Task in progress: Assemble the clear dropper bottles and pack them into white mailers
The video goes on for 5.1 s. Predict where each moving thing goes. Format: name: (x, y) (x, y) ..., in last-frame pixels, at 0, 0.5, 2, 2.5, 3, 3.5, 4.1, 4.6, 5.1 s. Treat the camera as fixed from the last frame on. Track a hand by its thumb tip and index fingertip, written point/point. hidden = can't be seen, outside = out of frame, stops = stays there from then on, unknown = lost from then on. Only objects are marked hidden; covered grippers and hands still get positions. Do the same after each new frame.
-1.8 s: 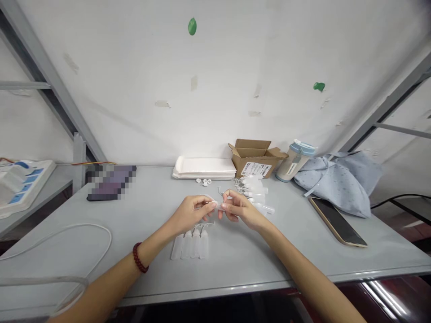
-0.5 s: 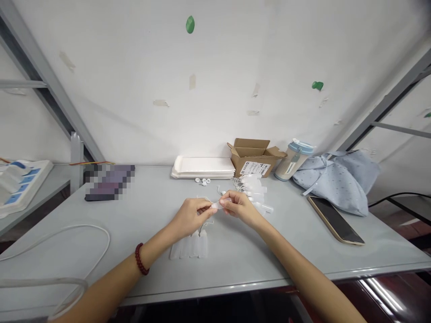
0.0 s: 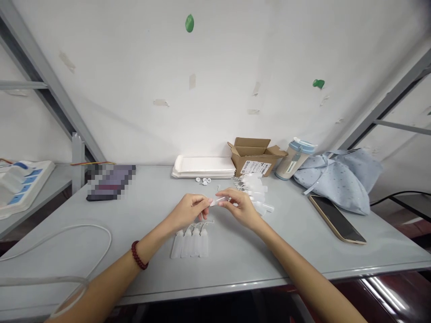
clear dropper bottle with white cap: (218, 201) (218, 201) (219, 201) (226, 192) (229, 195) (228, 196) (228, 194) stops
clear dropper bottle: (203, 244) (203, 244) (203, 244) (203, 244) (203, 244) (203, 244) (203, 244) (208, 245) (216, 215)
white dropper cap: (201, 183) (201, 183) (201, 183) (201, 183) (201, 184) (201, 184) (199, 191) (197, 193) (196, 195)
left hand: (214, 200)/(208, 215) (215, 201)/(207, 215) (214, 200)/(207, 214) (204, 193)/(205, 199) (205, 196)/(209, 188) (205, 196)/(209, 188) (202, 194)/(203, 195) (197, 194)/(197, 197) (200, 197)/(198, 198)
right hand: (218, 202)/(215, 198) (217, 201)/(214, 202) (218, 203)/(212, 201) (228, 192)/(223, 188) (234, 190)/(228, 187) (226, 198)/(224, 193) (228, 197)/(225, 192) (207, 252)/(201, 251) (216, 220)/(213, 223)

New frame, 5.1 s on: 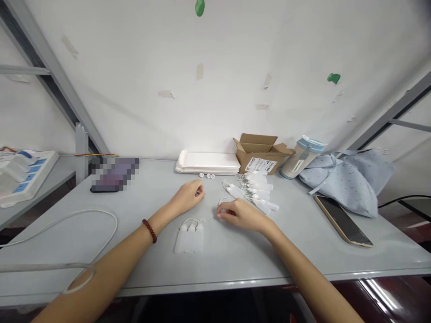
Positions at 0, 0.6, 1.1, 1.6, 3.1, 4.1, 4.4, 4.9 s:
clear dropper bottle: (220, 212) (217, 200) (215, 199) (222, 199) (228, 203) (224, 197) stops
white dropper cap: (200, 190) (210, 191) (211, 192) (217, 195) (221, 201) (219, 196) stops
left hand: (203, 192)/(202, 193) (211, 188)/(213, 188) (215, 191)/(214, 195) (218, 194)/(217, 196) (225, 201)/(221, 207) (221, 195)/(220, 203) (219, 191)/(216, 206) (221, 198)/(218, 209)
right hand: (220, 216)/(217, 220) (219, 208)/(214, 209) (224, 215)/(219, 215) (229, 205)/(229, 202) (226, 194)/(228, 198) (227, 189)/(226, 198) (221, 197)/(219, 194) (224, 198)/(220, 201)

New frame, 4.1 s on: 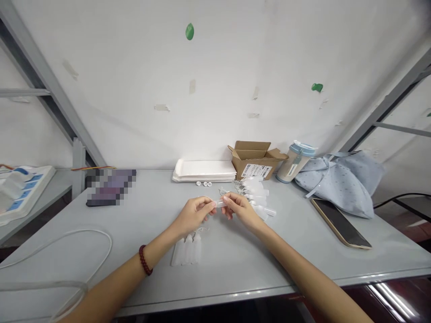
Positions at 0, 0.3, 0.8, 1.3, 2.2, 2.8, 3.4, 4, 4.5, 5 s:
clear dropper bottle: (221, 205) (220, 205) (222, 207) (221, 207) (223, 206) (220, 204) (225, 202) (230, 198) stops
white dropper cap: (215, 205) (212, 206) (215, 206) (216, 208) (218, 207) (214, 204) (220, 201) (225, 197) stops
left hand: (217, 204)/(217, 212) (215, 199)/(213, 215) (217, 206)/(215, 217) (218, 206)/(212, 223) (219, 204)/(215, 223) (210, 202)/(204, 215) (199, 197)/(201, 186) (198, 197)/(203, 187) (201, 199)/(207, 189) (202, 197)/(209, 189)
right hand: (223, 197)/(223, 206) (218, 205)/(216, 203) (220, 206)/(216, 210) (220, 203)/(220, 211) (224, 198)/(226, 211) (222, 197)/(224, 210) (226, 207)/(225, 204) (231, 201)/(225, 199) (227, 205)/(222, 204) (224, 207)/(222, 206)

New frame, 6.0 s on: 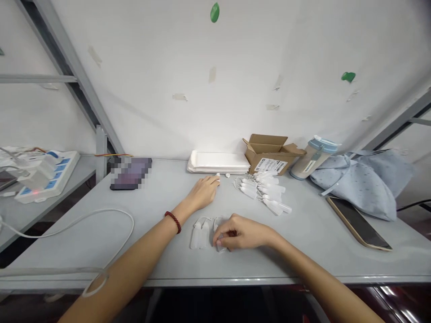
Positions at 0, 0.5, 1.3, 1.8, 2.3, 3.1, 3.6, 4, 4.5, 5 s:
clear dropper bottle: (219, 236) (229, 203) (228, 195) (235, 197) (237, 198) stops
white dropper cap: hidden (215, 185) (224, 187) (228, 194) (232, 197) stops
left hand: (214, 188)/(220, 186) (214, 187)/(218, 188) (228, 191)/(227, 188) (231, 196)/(228, 194) (234, 200)/(230, 195) (235, 196)/(230, 205) (235, 200)/(234, 199) (235, 192)/(231, 207) (236, 201)/(235, 202) (236, 200)/(233, 204)
right hand: (221, 244)/(214, 248) (229, 211)/(225, 213) (236, 208)/(231, 209) (241, 199)/(242, 199) (241, 195)/(241, 195) (242, 195)/(241, 194) (240, 194)/(241, 194) stops

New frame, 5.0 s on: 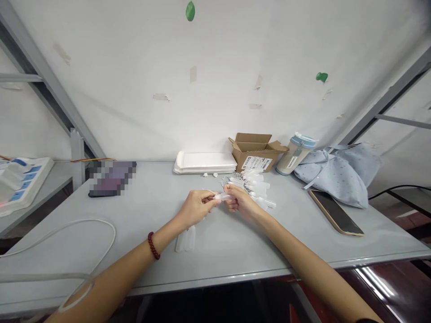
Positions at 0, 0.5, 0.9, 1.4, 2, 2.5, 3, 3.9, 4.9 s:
clear dropper bottle: (225, 196) (222, 190) (224, 195) (220, 190) (221, 193) (223, 192) (222, 195) (235, 187) (233, 187)
white dropper cap: (217, 196) (215, 192) (217, 196) (213, 190) (215, 194) (217, 194) (216, 197) (229, 185) (226, 184)
white dropper cap: (205, 175) (205, 175) (205, 175) (205, 175) (205, 175) (205, 175) (205, 175) (205, 175) (197, 182)
left hand: (221, 200)/(219, 204) (216, 187)/(216, 203) (221, 196)/(216, 206) (217, 187)/(216, 203) (219, 196)/(214, 208) (219, 193)/(216, 204) (219, 192)/(215, 205) (206, 185)/(205, 189) (196, 176)/(200, 181)
right hand: (225, 191)/(228, 193) (223, 190)/(221, 189) (225, 187)/(227, 196) (223, 188)/(220, 187) (225, 189)/(222, 192) (228, 186)/(223, 192) (225, 187)/(222, 195) (236, 184)/(235, 181) (232, 187)/(230, 186)

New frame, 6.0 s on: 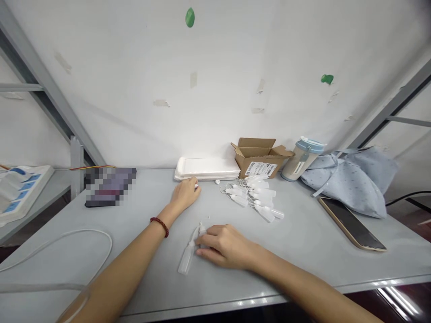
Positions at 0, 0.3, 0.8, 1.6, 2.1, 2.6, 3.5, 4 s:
clear dropper bottle: (201, 237) (209, 221) (214, 214) (218, 210) stops
white dropper cap: (197, 186) (195, 184) hidden hidden hidden (190, 206) (205, 201) (228, 274)
left hand: (197, 186)/(198, 184) (197, 184)/(199, 184) (209, 210)/(210, 210) (202, 219)/(202, 224) (193, 238)/(195, 242) (208, 196)/(206, 199) (217, 195)/(215, 201) (217, 201)/(217, 207)
right hand: (198, 253)/(197, 245) (205, 236)/(204, 230) (211, 229)/(208, 224) (217, 217)/(213, 214) (215, 219)/(212, 215) (216, 219)/(211, 217) (220, 220)/(214, 220) (223, 222)/(220, 219)

